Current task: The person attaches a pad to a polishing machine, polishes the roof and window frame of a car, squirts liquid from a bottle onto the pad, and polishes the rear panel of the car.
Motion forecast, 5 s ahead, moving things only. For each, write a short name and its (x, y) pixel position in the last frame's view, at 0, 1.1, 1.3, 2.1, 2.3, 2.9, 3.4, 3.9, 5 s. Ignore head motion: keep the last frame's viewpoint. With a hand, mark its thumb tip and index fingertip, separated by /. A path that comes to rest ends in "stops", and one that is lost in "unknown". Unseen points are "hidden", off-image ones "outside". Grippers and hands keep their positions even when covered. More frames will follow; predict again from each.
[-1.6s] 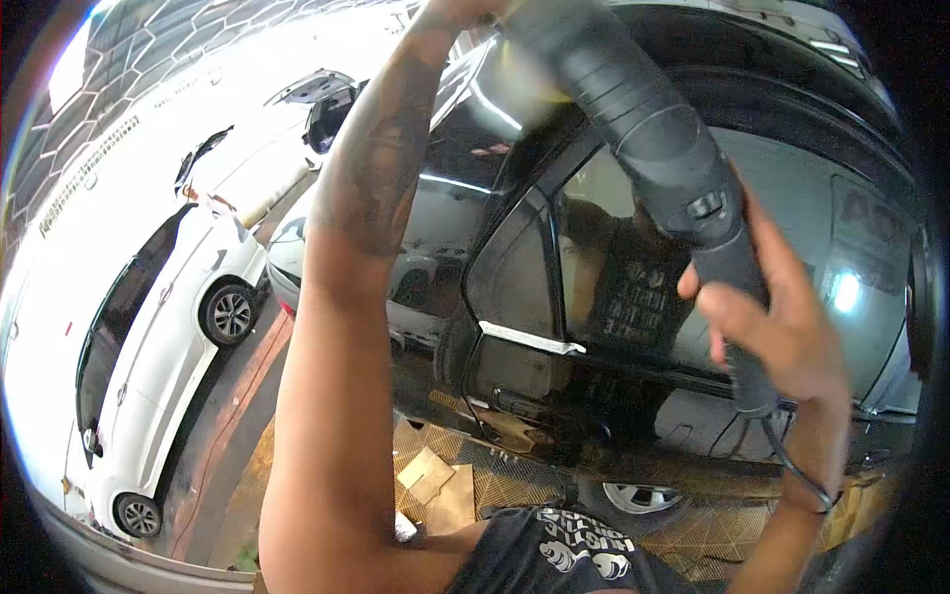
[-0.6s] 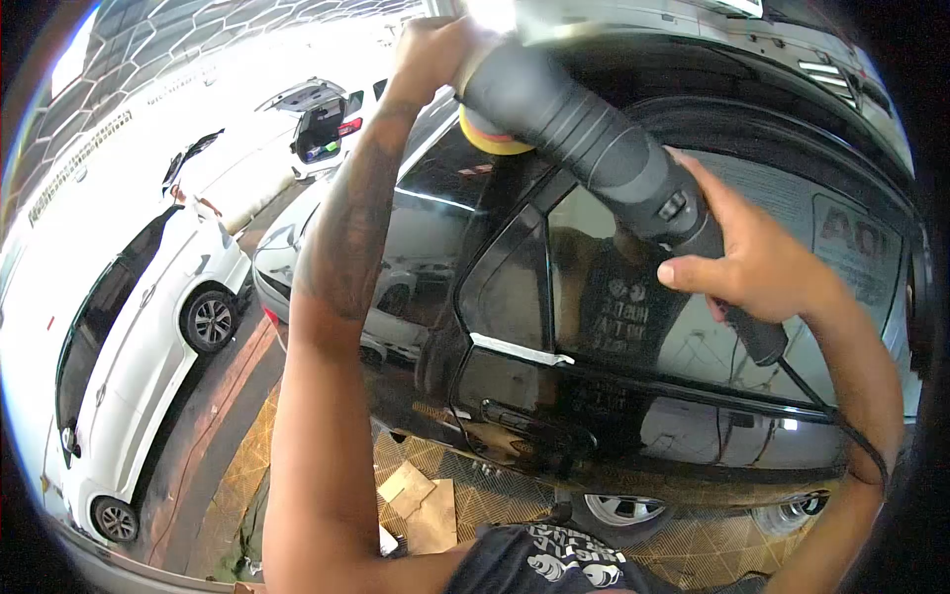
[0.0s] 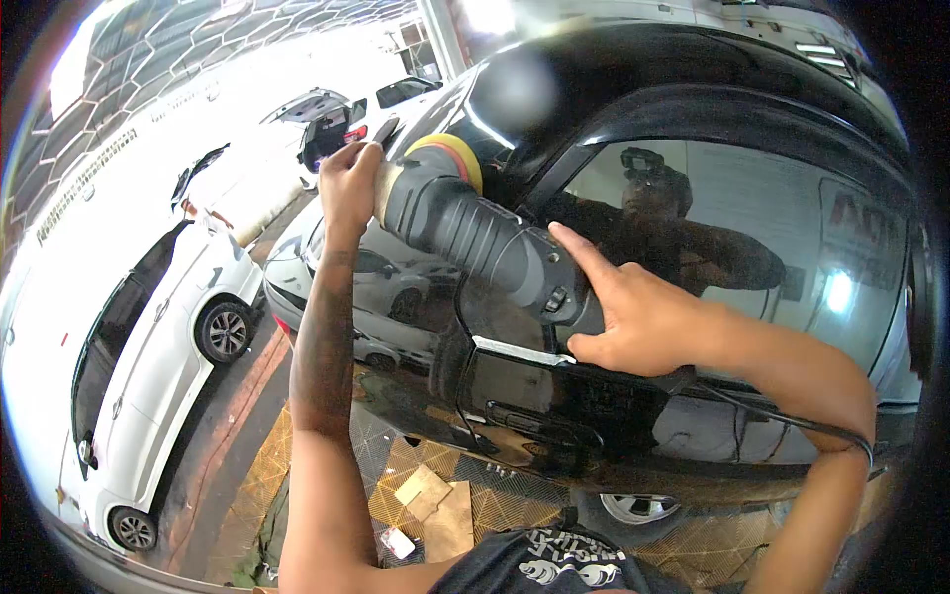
black polishing machine with yellow pad: (482, 241) (509, 218) (489, 231) (531, 230) (497, 258) (553, 202) (550, 192) (622, 50) (647, 26)
left hand: (376, 149)/(377, 152) (397, 115)/(400, 123) (382, 139)/(391, 150) (416, 117)/(415, 123) (391, 157)/(391, 160) (434, 95)/(428, 104) (428, 82)/(422, 102) (479, 10)/(473, 7) outside
right hand: (590, 343)/(574, 232) (609, 327)/(593, 211) (598, 340)/(592, 226) (644, 352)/(629, 228) (608, 368)/(598, 253) (666, 331)/(643, 200) (664, 315)/(640, 190) (681, 82)/(647, 9) (714, 54)/(685, 22)

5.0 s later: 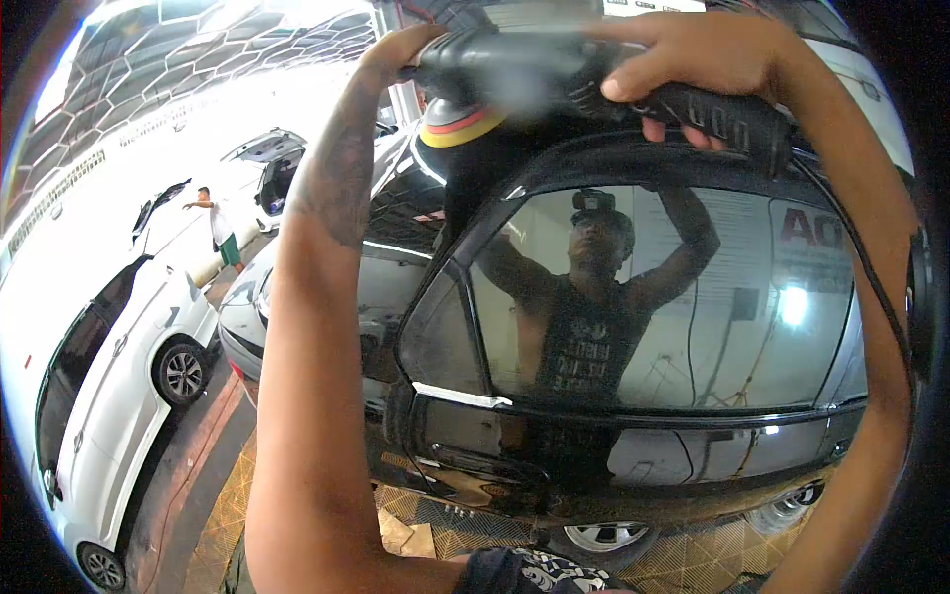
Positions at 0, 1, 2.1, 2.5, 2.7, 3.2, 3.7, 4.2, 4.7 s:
black polishing machine with yellow pad: (572, 77) (483, 231) (510, 191) (675, 110) (686, 109) (710, 90) (674, 77) (669, 87) (684, 104)
left hand: (443, 39)/(452, 43) (374, 131)/(374, 135) (368, 125)/(365, 139) (518, 46)/(498, 42) (534, 31)/(523, 26) outside/(551, 8) (518, 28)/(518, 24) (496, 34)/(481, 25) (516, 11)/(500, 31)
right hand: (614, 105)/(599, 72) (592, 341)/(567, 228) (646, 260)/(599, 161) (796, 200)/(747, 112) (794, 187)/(745, 100) (829, 161)/(777, 106) (788, 115)/(735, 72) (795, 150)/(745, 73) (800, 165)/(754, 92)

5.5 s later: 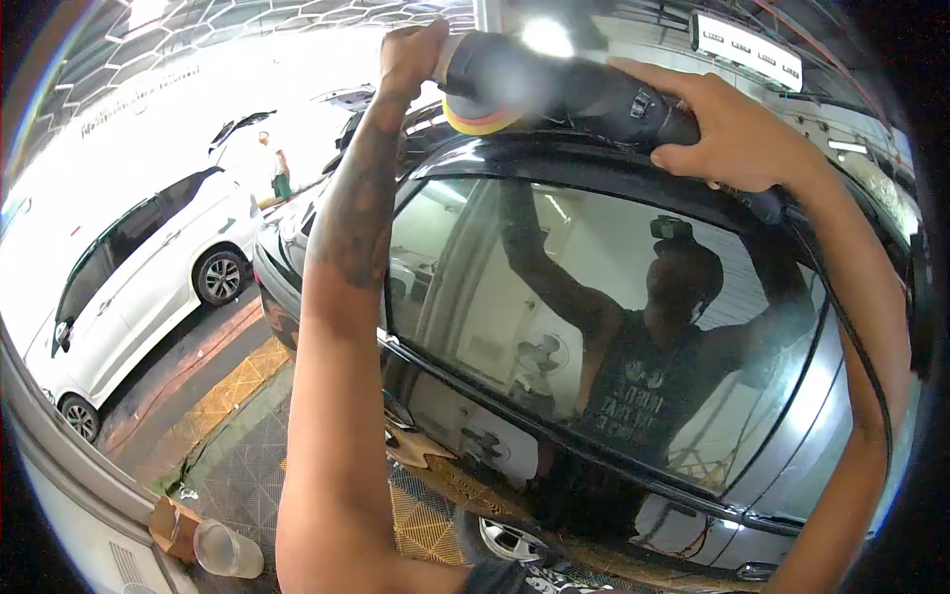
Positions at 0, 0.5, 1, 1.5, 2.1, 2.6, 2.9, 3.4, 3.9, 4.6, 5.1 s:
black polishing machine with yellow pad: (572, 94) (510, 94) (675, 112) (564, 101) (743, 103) (751, 99) (682, 83) (895, 186) hidden (740, 106) (522, 133)
left hand: (446, 29)/(438, 41) (395, 48)/(400, 62) (508, 29)/(506, 23) (437, 48)/(436, 54) (625, 29)/(626, 21) (627, 39)/(629, 18) (532, 44)/(551, 14) (817, 86)/(799, 72) unknown
right hand: (667, 148)/(617, 67) (607, 132)/(548, 63) (775, 192)/(732, 86) (645, 149)/(600, 89) (842, 185)/(796, 98) (851, 179)/(807, 104) (775, 138)/(729, 72) unknown

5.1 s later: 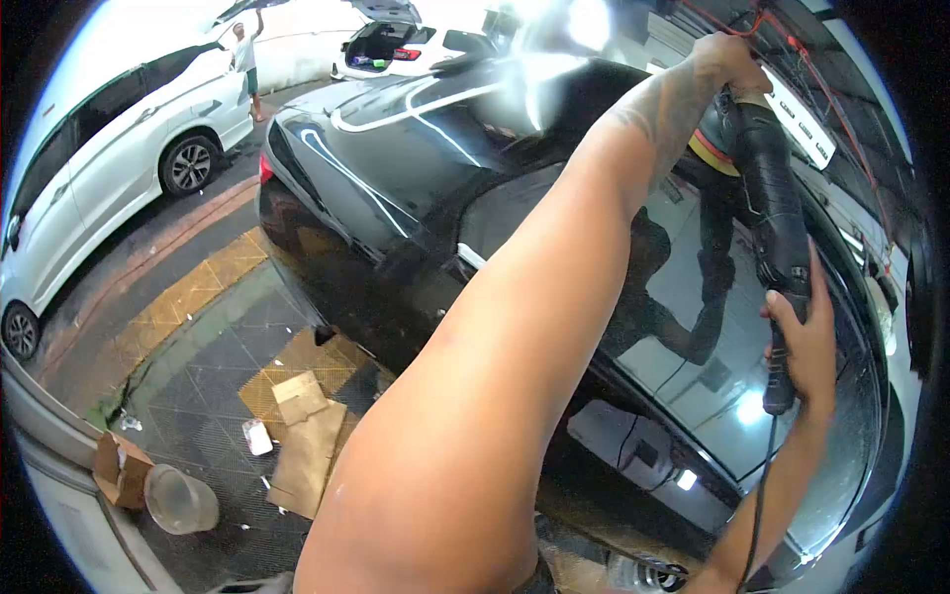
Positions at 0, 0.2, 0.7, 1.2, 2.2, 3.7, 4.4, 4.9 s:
black polishing machine with yellow pad: (769, 200) (724, 192) (500, 159) (351, 176) (360, 185) (407, 163) (343, 188) (417, 199)
left hand: (765, 95)/(741, 68) (737, 84)/(707, 59) (530, 47)/(540, 50) (371, 106)/(374, 106) (363, 103)/(382, 99) (427, 75)/(447, 76) (340, 117)/(356, 112) (439, 105)/(456, 104)
right hand: (775, 292)/(810, 236) (715, 287)/(762, 229) (470, 272)/(534, 225) (335, 275)/(382, 233) (334, 270)/(393, 244) (366, 259)/(436, 232) (337, 282)/(379, 239) (389, 306)/(446, 271)

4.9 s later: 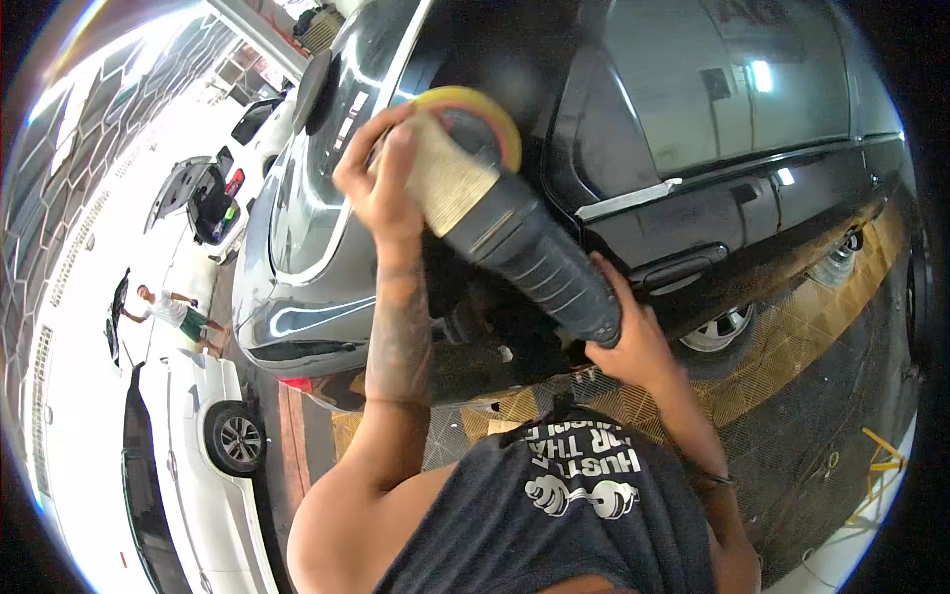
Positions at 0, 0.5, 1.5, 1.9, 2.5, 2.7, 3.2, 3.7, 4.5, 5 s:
black polishing machine with yellow pad: (512, 238) (465, 328) (391, 372) (361, 390) (388, 393) (489, 365) (843, 433) hidden (899, 356) (902, 325)
left hand: (395, 130)/(400, 109) (369, 282)/(372, 257) (317, 334)/(320, 317) (292, 367)/(286, 349) (281, 340)/(307, 290) (230, 498)/(196, 436) outside/(850, 517) unknown
right hand: (594, 340)/(605, 254) (559, 398)/(554, 322) (497, 429)/(476, 361) (443, 440)/(451, 397) (462, 477)/(483, 458) (513, 511)/(540, 486) (759, 540)/(775, 480) (804, 489)/(803, 483) (859, 500)/(859, 504) unknown

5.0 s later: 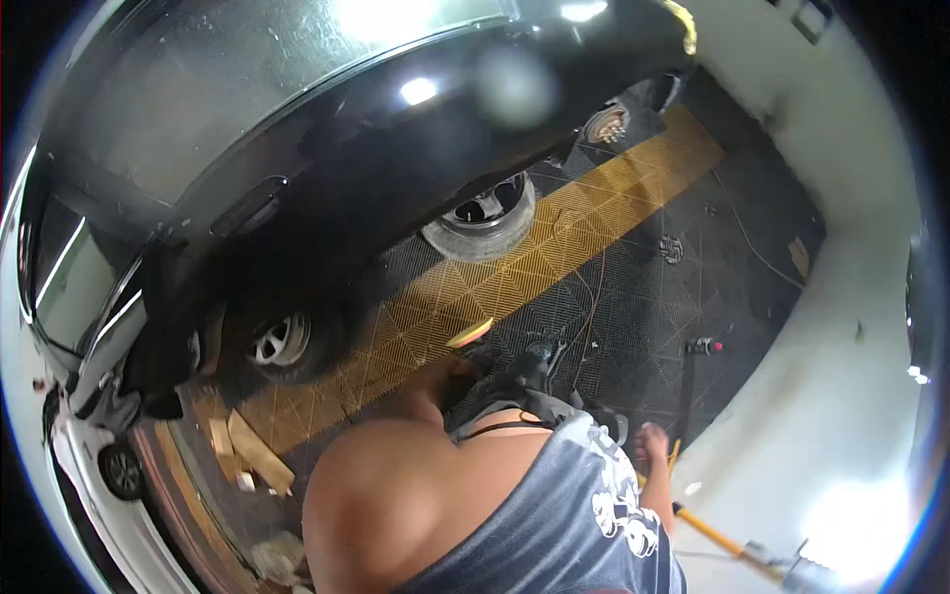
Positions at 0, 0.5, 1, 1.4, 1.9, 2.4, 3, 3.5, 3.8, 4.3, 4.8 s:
black polishing machine with yellow pad: (472, 364) (567, 344) (616, 396) (630, 395) (626, 411) (509, 446) (321, 462) (248, 473) (219, 504) (204, 509) (198, 517)
black polish bottle with red cap: (702, 347) (702, 347) (702, 347) (701, 345) (693, 297) (708, 12) (160, 377) (96, 440) (131, 466) (66, 431) (118, 503)
left hand: (490, 371)/(489, 373) (583, 338)/(562, 346) (633, 401)/(602, 417) (651, 399)/(619, 414) (648, 428)/(619, 440) (527, 468)/(499, 469) (336, 460)/(317, 475) (255, 469)/(251, 483) (224, 501)/(219, 512) (204, 503)/(209, 518) (199, 510)/(205, 527)
right hand: (645, 423)/(639, 426) (695, 383)/(693, 396) (714, 336)/(715, 349) (710, 340)/(707, 351) (710, 302)/(693, 307) (560, 221)/(457, 181) (161, 397)/(140, 388) (112, 462)/(93, 460) (133, 477)/(131, 476) (115, 474)/(112, 475) (119, 503)/(119, 510)

